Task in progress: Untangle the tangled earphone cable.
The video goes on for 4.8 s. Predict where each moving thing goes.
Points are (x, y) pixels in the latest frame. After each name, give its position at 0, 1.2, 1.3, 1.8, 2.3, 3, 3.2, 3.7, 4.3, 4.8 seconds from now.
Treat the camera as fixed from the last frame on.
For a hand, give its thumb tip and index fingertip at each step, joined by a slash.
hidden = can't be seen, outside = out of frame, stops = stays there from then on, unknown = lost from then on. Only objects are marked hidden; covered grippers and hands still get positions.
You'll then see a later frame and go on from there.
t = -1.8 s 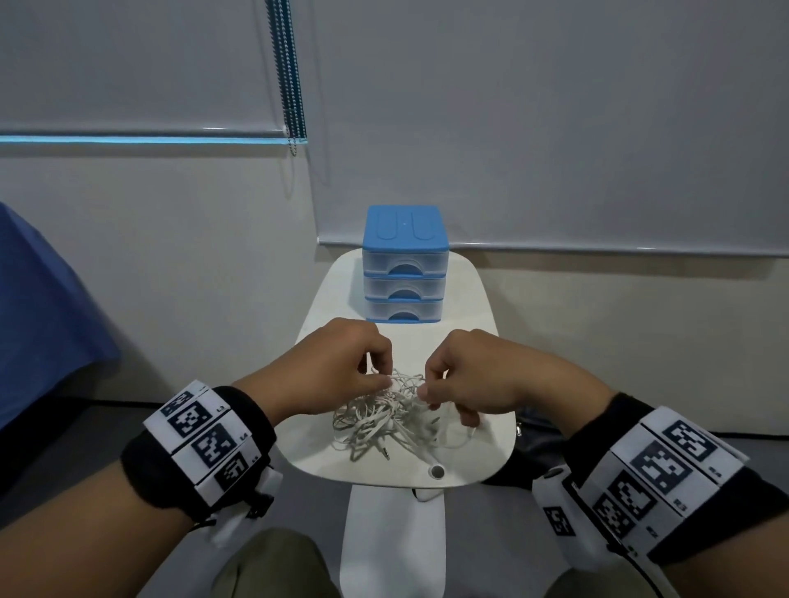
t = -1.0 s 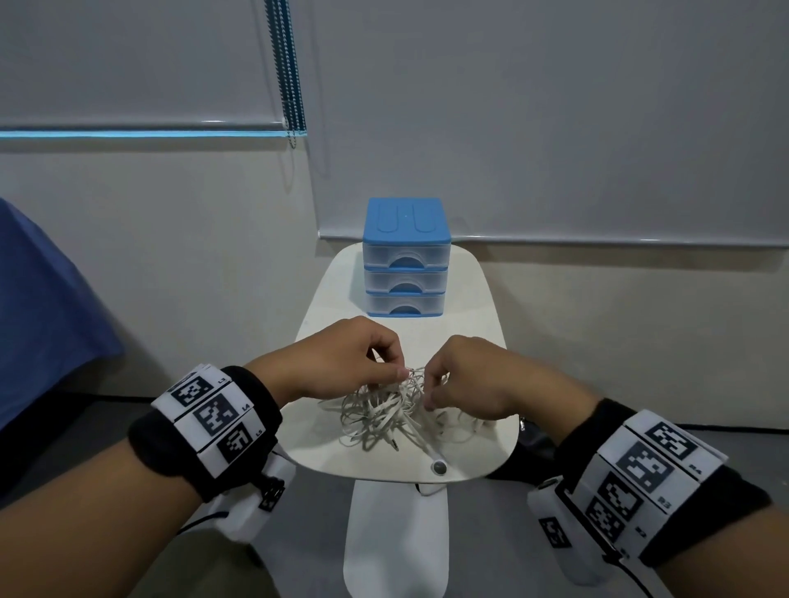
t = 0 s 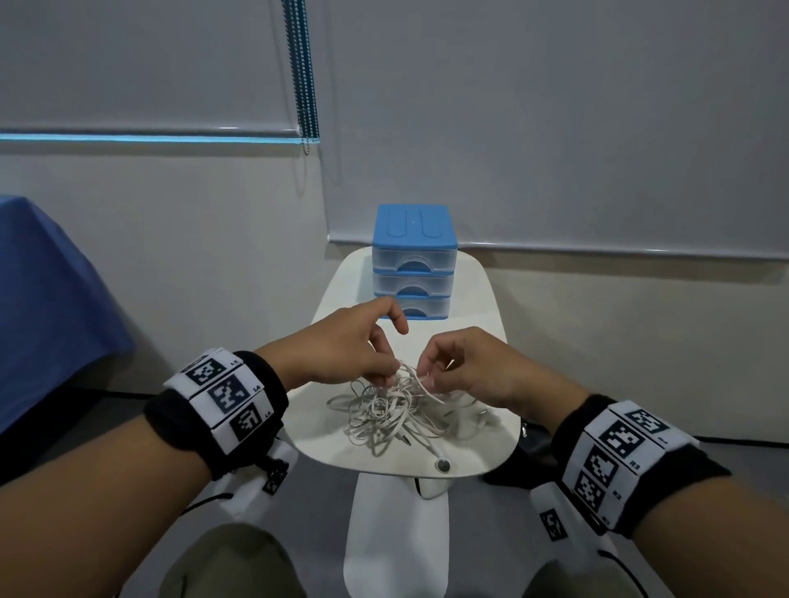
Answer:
tangled white earphone cable: (390, 409) (396, 404) (394, 406) (390, 417) (390, 421) (384, 417) (399, 405) (421, 402) (431, 412) (431, 425)
left hand: (394, 365)/(402, 334) (427, 363)/(424, 374) (425, 365)/(419, 381) (430, 367)/(424, 379) (417, 387)/(406, 394) (397, 392)/(400, 380) (390, 381)/(394, 376) (412, 383)/(414, 385) (429, 388)/(437, 382) (434, 400)/(440, 393)
right hand: (430, 387)/(420, 376) (423, 268)/(422, 262) (436, 256)/(428, 239) (430, 360)/(419, 344) (523, 157)/(508, 198) (415, 386)/(420, 381) (424, 356)/(429, 360) (447, 353)/(448, 356) (449, 367)/(454, 370) (449, 379)/(463, 376)

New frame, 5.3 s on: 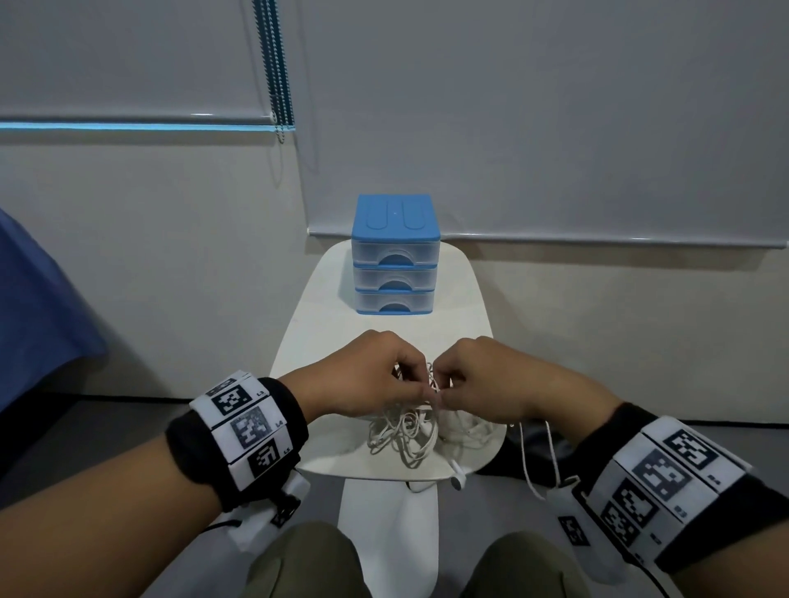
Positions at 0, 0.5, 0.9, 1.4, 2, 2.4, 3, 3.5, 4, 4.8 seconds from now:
tangled white earphone cable: (408, 428) (400, 377) (407, 375) (394, 376) (380, 392) (378, 388) (387, 400) (390, 408) (393, 411) (416, 413)
left hand: (433, 394)/(425, 396) (409, 327)/(405, 338) (429, 320)/(433, 319) (425, 342)/(423, 350) (401, 273)/(417, 291) (378, 251)/(395, 277) (341, 239)/(355, 264) (390, 300)/(393, 305) (429, 317)/(435, 325) (387, 410)/(392, 407)
right hand: (430, 398)/(455, 399) (426, 367)/(441, 376) (409, 280)/(419, 294) (417, 277)/(368, 217) (405, 330)/(409, 294) (412, 328)/(428, 283) (418, 351)/(419, 319) (446, 230)/(435, 271) (450, 321)/(443, 256) (489, 349)/(505, 370)

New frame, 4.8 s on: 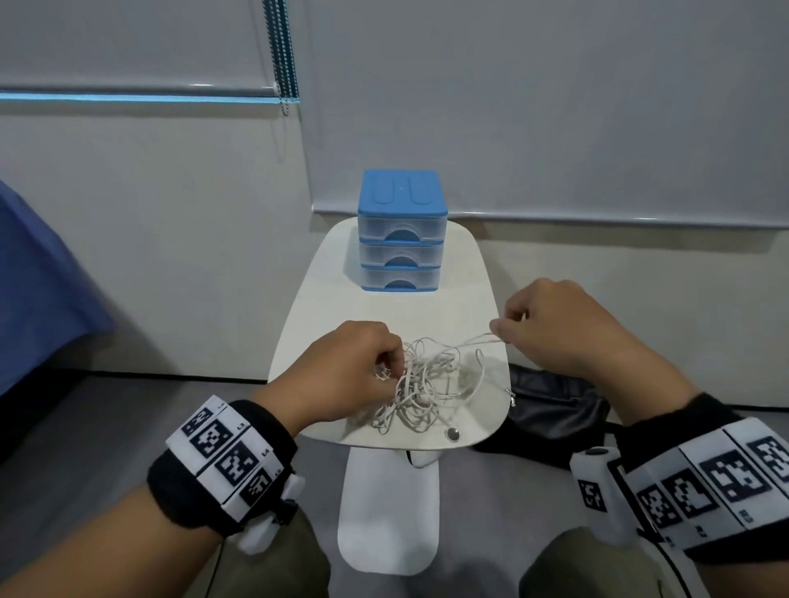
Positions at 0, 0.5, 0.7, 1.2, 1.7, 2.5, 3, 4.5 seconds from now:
tangled white earphone cable: (422, 385) (415, 391) (420, 388) (421, 391) (423, 397) (407, 384) (406, 345) (404, 365)
left hand: (393, 382)/(399, 379) (404, 378)/(409, 371) (401, 375)/(408, 369) (401, 373)/(408, 375) (411, 379)/(412, 377) (408, 357)/(409, 356) (414, 322)/(407, 306) (414, 331)/(399, 343)
right hand: (496, 323)/(511, 344) (438, 367)/(433, 367) (474, 378)/(467, 378) (473, 380)/(457, 350) (443, 385)/(446, 376) (409, 346)/(412, 341) (407, 293)/(420, 315) (457, 213)/(454, 236)

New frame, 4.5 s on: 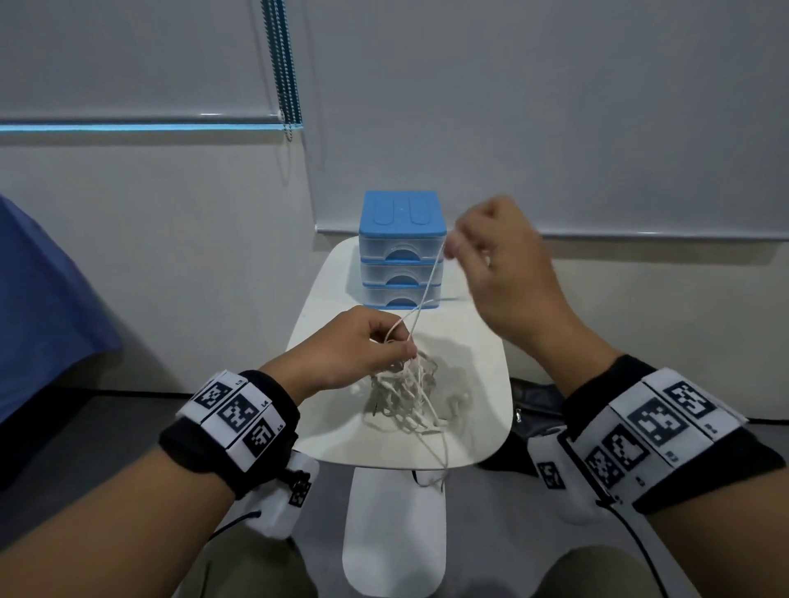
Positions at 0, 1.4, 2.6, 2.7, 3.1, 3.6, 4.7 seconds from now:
tangled white earphone cable: (406, 385) (405, 392) (398, 399) (392, 400) (387, 399) (403, 395) (419, 405)
left hand: (415, 350)/(401, 362) (419, 353)/(413, 365) (402, 362)/(401, 375) (398, 366)/(398, 373) (400, 353)/(385, 372) (387, 392)/(388, 375) (409, 367)/(402, 364)
right hand: (455, 235)/(452, 257) (420, 332)/(428, 329) (574, 202)/(579, 218) (558, 233)/(560, 250) (418, 324)/(426, 290) (446, 325)/(446, 339) (419, 386)/(422, 389)

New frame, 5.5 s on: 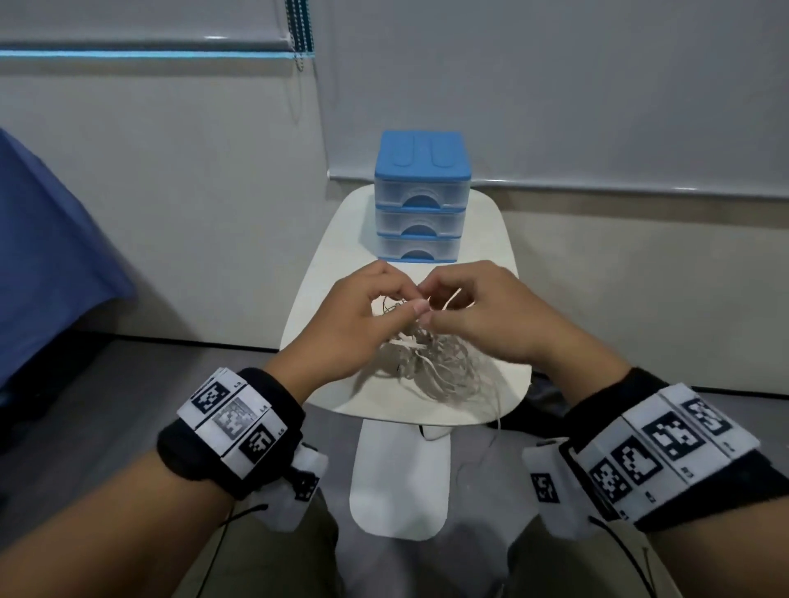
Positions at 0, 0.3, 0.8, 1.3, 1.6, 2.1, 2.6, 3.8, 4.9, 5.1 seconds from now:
tangled white earphone cable: (430, 354) (421, 349) (426, 330) (426, 302) (429, 303) (404, 334) (415, 328) (401, 360) (393, 350) (388, 344)
left hand: (421, 307)/(422, 315) (418, 300)/(407, 303) (451, 295)/(446, 300) (451, 248)/(436, 279) (436, 246)/(433, 264) (429, 277)/(425, 297) (420, 244)/(435, 270) (420, 319)/(409, 324) (407, 305)/(408, 307) (399, 292)/(400, 299)
right hand: (421, 317)/(419, 312) (415, 293)/(449, 328) (409, 216)/(414, 242) (442, 242)/(420, 222) (434, 221)/(403, 191) (468, 117)/(452, 28) (420, 251)/(411, 272) (572, 35)/(590, 54) (547, 214)/(560, 243) (557, 295)/(581, 313)

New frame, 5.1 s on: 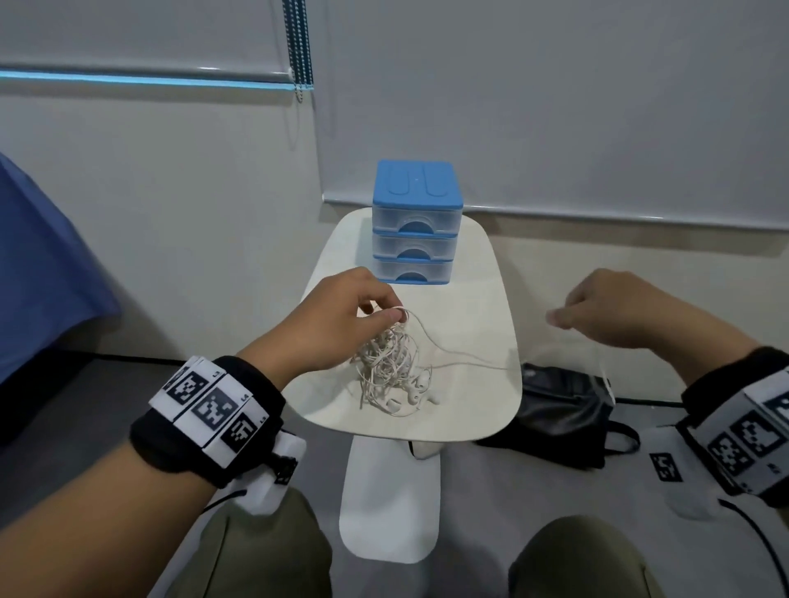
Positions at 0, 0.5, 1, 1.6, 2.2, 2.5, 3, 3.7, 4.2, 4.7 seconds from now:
tangled white earphone cable: (390, 364) (389, 366) (392, 375) (406, 386) (400, 401) (400, 402) (399, 392) (429, 355) (403, 366) (414, 360)
left hand: (401, 314)/(402, 320) (406, 323)/(409, 325) (364, 358)/(404, 323) (394, 379)/(387, 367) (381, 382)/(389, 385) (381, 391)/(393, 389) (377, 356)/(381, 364) (429, 326)/(425, 324) (440, 328)/(419, 338) (429, 287)/(427, 310)
right hand: (547, 317)/(569, 334) (407, 329)/(413, 342) (427, 341)/(424, 358) (426, 361)/(436, 375) (425, 422)/(429, 422) (429, 420)/(425, 418) (407, 386)/(431, 399) (419, 268)/(432, 299) (446, 250)/(435, 193) (447, 284)/(460, 273)

